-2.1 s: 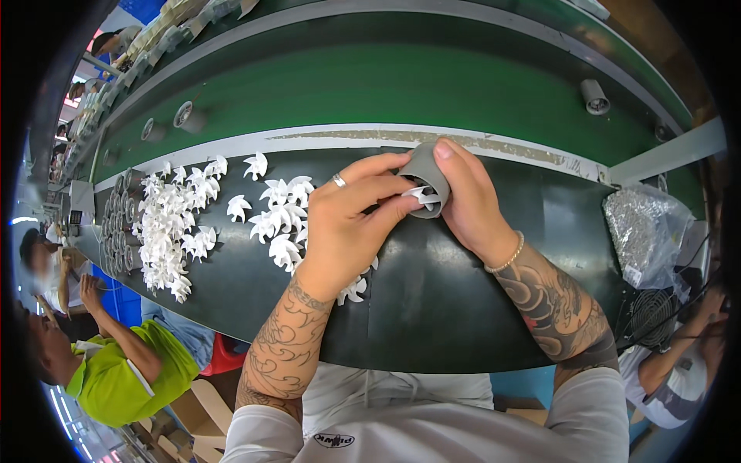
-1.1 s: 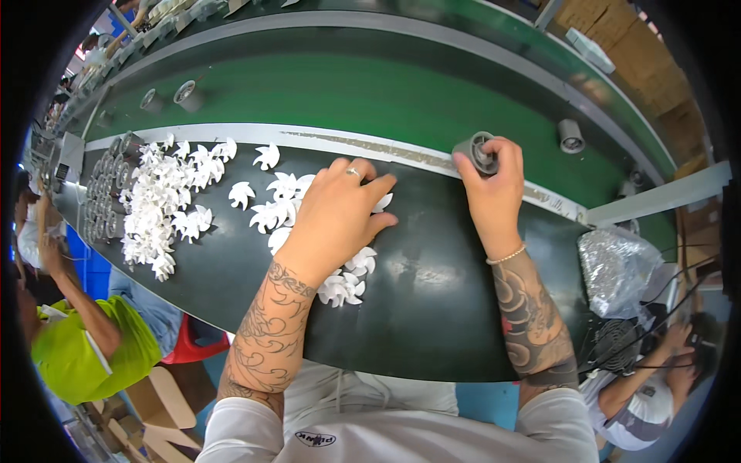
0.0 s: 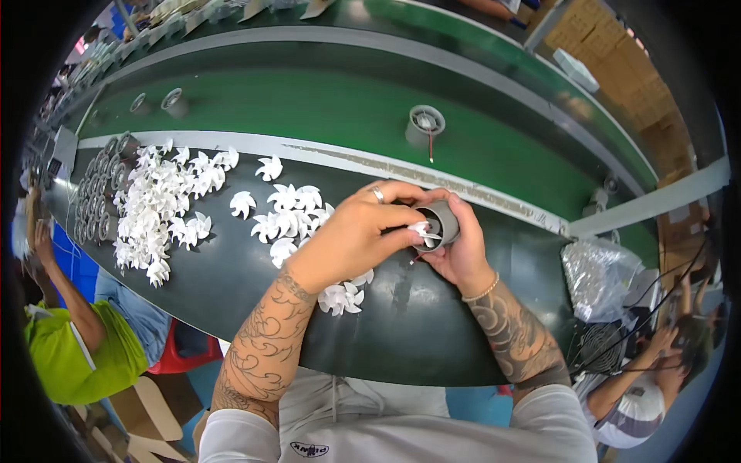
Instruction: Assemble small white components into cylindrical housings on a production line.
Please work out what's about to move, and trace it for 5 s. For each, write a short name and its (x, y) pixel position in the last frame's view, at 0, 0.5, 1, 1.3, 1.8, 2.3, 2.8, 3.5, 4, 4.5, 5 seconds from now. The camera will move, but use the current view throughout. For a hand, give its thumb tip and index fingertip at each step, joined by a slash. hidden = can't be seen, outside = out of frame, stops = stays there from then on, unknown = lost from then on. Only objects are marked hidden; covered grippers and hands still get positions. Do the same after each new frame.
grey cylindrical housing: (435, 225) (430, 236) (424, 249) (421, 248) (480, 165) (330, 108) stops
grey cylindrical housing: hidden (581, 192) (581, 192) (581, 192) (581, 192) (574, 177) (555, 169) (444, 196) (443, 203) (444, 205) (447, 208)
white plastic fan impeller: (421, 233) (418, 244) (417, 256) (413, 254) hidden hidden hidden hidden hidden hidden hidden
white plastic fan impeller: hidden hidden hidden hidden hidden (360, 215) (391, 186) (416, 207) (409, 196) (403, 191) (417, 216)
left hand: (415, 237)/(424, 223) (408, 245)/(411, 232) (408, 252)/(395, 241) (406, 257)/(391, 238) (350, 203)/(339, 181) (359, 224)/(363, 207) (388, 194)/(391, 178) (406, 217)/(410, 201) (400, 214)/(404, 199) (403, 204)/(400, 191) (407, 218)/(411, 205)
right hand: (453, 193)/(424, 201) (445, 205)/(416, 213) (436, 214)/(411, 226) (431, 216)/(408, 226) (473, 180)/(486, 153) (545, 179)/(572, 168) (548, 173)/(554, 181) (460, 185)/(430, 173) (452, 186)/(425, 175) (452, 187)/(425, 179) (450, 187)/(417, 170)

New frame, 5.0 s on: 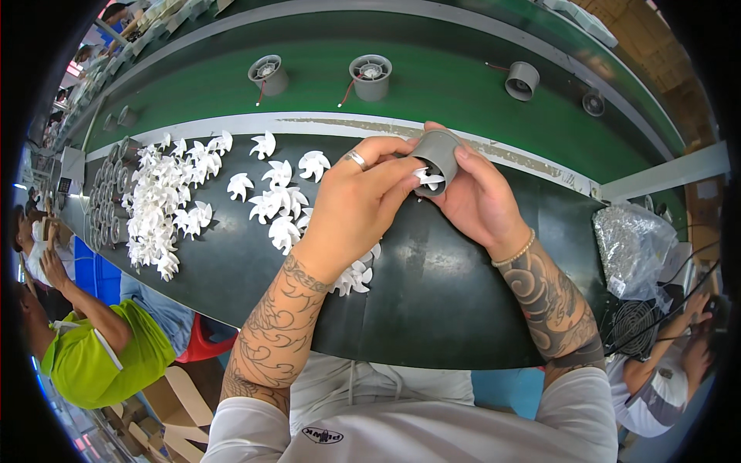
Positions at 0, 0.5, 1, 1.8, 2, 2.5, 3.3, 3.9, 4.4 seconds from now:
grey cylindrical housing: (434, 161) (429, 164) (433, 166) (421, 79) stops
grey cylindrical housing: (521, 80) (521, 80) (521, 80) (467, 65) (444, 59) (420, 152) (432, 161) (426, 166) (427, 169)
white plastic fan impeller: hidden hidden hidden (357, 164) (357, 151) (387, 141) (422, 186) (422, 188) (421, 194)
left hand: (414, 181)/(418, 166) (413, 182)/(419, 165) (411, 173)/(391, 164) (351, 175)/(350, 150) (357, 166)/(356, 143) (391, 153)/(381, 141) (405, 185)/(407, 173) (405, 189)/(397, 183) (408, 193)/(382, 186)
right hand: (463, 143)/(425, 126) (460, 146)/(421, 131) (451, 149)/(420, 131) (473, 59)/(489, 56) (450, 72)/(461, 63) (471, 129)/(442, 135) (450, 143)/(412, 138) (449, 143)/(411, 142) (439, 151)/(410, 150)

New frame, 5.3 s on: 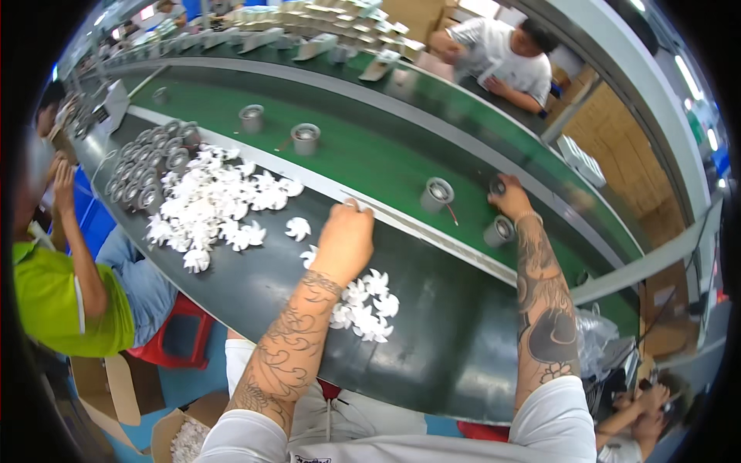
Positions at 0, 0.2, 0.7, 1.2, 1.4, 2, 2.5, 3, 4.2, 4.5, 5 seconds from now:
grey cylindrical housing: (498, 186) (511, 185) (462, 204) (459, 267) (466, 273) (469, 275) (460, 278) (521, 244) (477, 224) stops
grey cylindrical housing: hidden hidden (576, 273) (576, 273) (576, 273) (576, 273) (576, 273) (576, 273) (522, 284) (518, 286) (442, 273)
white plastic fan impeller: hidden (359, 207) (391, 223) (431, 243) (442, 281) (438, 282) (429, 288) hidden hidden hidden hidden
left hand: (358, 230)/(367, 216) (364, 233)/(371, 222) (373, 222)/(380, 208) (428, 253)/(432, 245) (439, 282)/(446, 273) (429, 284)/(436, 273) (427, 285)/(417, 273) (357, 248)/(341, 230) (425, 244)/(427, 242) (426, 253)/(428, 240) (439, 257)/(443, 244)
right hand: (489, 192)/(501, 171) (493, 195)/(506, 180) (474, 193)/(460, 189) (475, 251)/(444, 245) (472, 252)/(436, 245) (463, 254)/(430, 247) (455, 259)/(430, 249) (506, 249)/(524, 231) (515, 284)/(527, 263) (512, 276)/(521, 263) (465, 250)/(443, 248)

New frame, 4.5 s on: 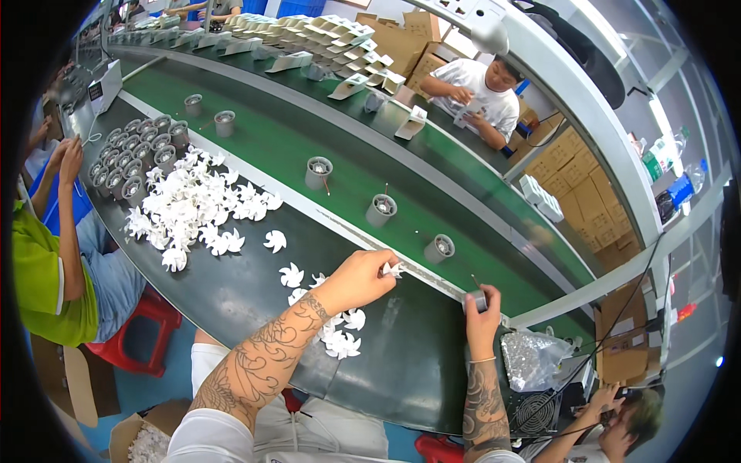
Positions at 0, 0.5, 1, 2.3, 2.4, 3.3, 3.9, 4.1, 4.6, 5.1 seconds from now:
grey cylindrical housing: (476, 302) (410, 290) (428, 285) (414, 292) (413, 290) (449, 255) (403, 229) stops
white plastic fan impeller: (393, 270) (406, 267) (409, 301) (395, 303) (394, 303) hidden hidden hidden hidden hidden
left hand: (392, 273)/(394, 262) (404, 276)/(408, 266) (400, 301)/(408, 293) (394, 283)/(381, 277) (393, 276)/(378, 272) (429, 423)/(420, 415) (411, 451)/(414, 442) (385, 440)/(384, 432) (370, 425)/(365, 420) (425, 419)/(418, 417)
right hand: (469, 299)/(478, 287) (427, 273)/(406, 270) (430, 269)/(405, 268) (415, 271)/(400, 271) (415, 272)/(401, 272) (446, 273)/(452, 250) (431, 275)/(426, 269) (443, 281)/(432, 280) (417, 280)/(404, 274) (411, 277)/(404, 273)

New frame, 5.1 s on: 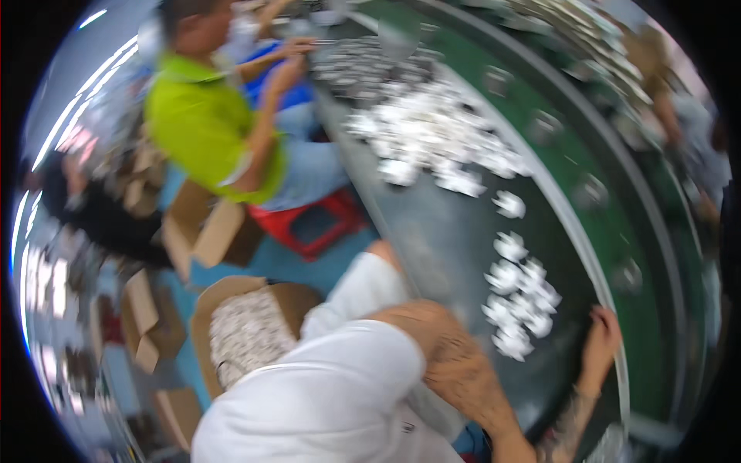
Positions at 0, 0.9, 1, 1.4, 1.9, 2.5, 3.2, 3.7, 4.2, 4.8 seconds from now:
grey cylindrical housing: hidden hidden hidden hidden (199, 309) (398, 359) (615, 365) (616, 368) (635, 307) (633, 309)
grey cylindrical housing: hidden hidden hidden hidden (238, 303) (474, 360) (557, 342) stops
grey cylindrical housing: hidden hidden hidden hidden (227, 269) (466, 322) (584, 323) stops
white plastic fan impeller: hidden hidden hidden hidden hidden hidden hidden (541, 276) (607, 273) (604, 304)
left hand: (499, 453)/(498, 447) (531, 267)/(546, 243) (525, 278)/(544, 256) (351, 282)/(364, 273) (177, 294)/(202, 253) (449, 365)/(466, 288) (515, 260)/(526, 237) (536, 272)/(542, 259) (606, 279)/(608, 273) (600, 302)/(607, 296)
right hand: (599, 320)/(597, 312) (604, 326)/(600, 315) (602, 323)/(599, 312) (607, 315)/(607, 305) (404, 370)/(457, 269) (446, 369)/(485, 299) (607, 346)/(621, 336) (609, 350)/(616, 342) (643, 297)/(626, 285) (634, 291)/(614, 278)

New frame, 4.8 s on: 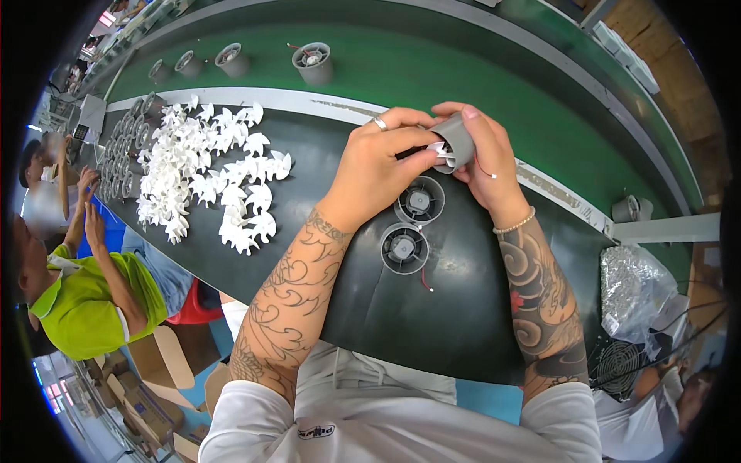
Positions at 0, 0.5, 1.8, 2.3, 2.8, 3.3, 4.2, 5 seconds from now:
grey cylindrical housing: (453, 142) (453, 150) (500, 94) stops
grey cylindrical housing: hidden hidden hidden (540, 138) (470, 137) (455, 140) (453, 144) (446, 148)
white plastic fan impeller: hidden hidden (326, 127) (380, 127) (410, 129) (441, 158) (444, 161) (437, 156)
left hand: (435, 155)/(436, 142) (443, 164)/(432, 157) (386, 150)/(398, 125) (377, 139)/(382, 113) (419, 134)/(420, 113) (438, 168)/(444, 152) (432, 163)/(437, 148) (434, 160)/(425, 152)
right hand: (470, 106)/(436, 113) (472, 111)/(438, 109) (585, 183)/(612, 177) (558, 122)/(553, 129) (499, 111)/(473, 103) (481, 112)/(447, 111) (477, 109)/(436, 117) (467, 116)/(433, 120)

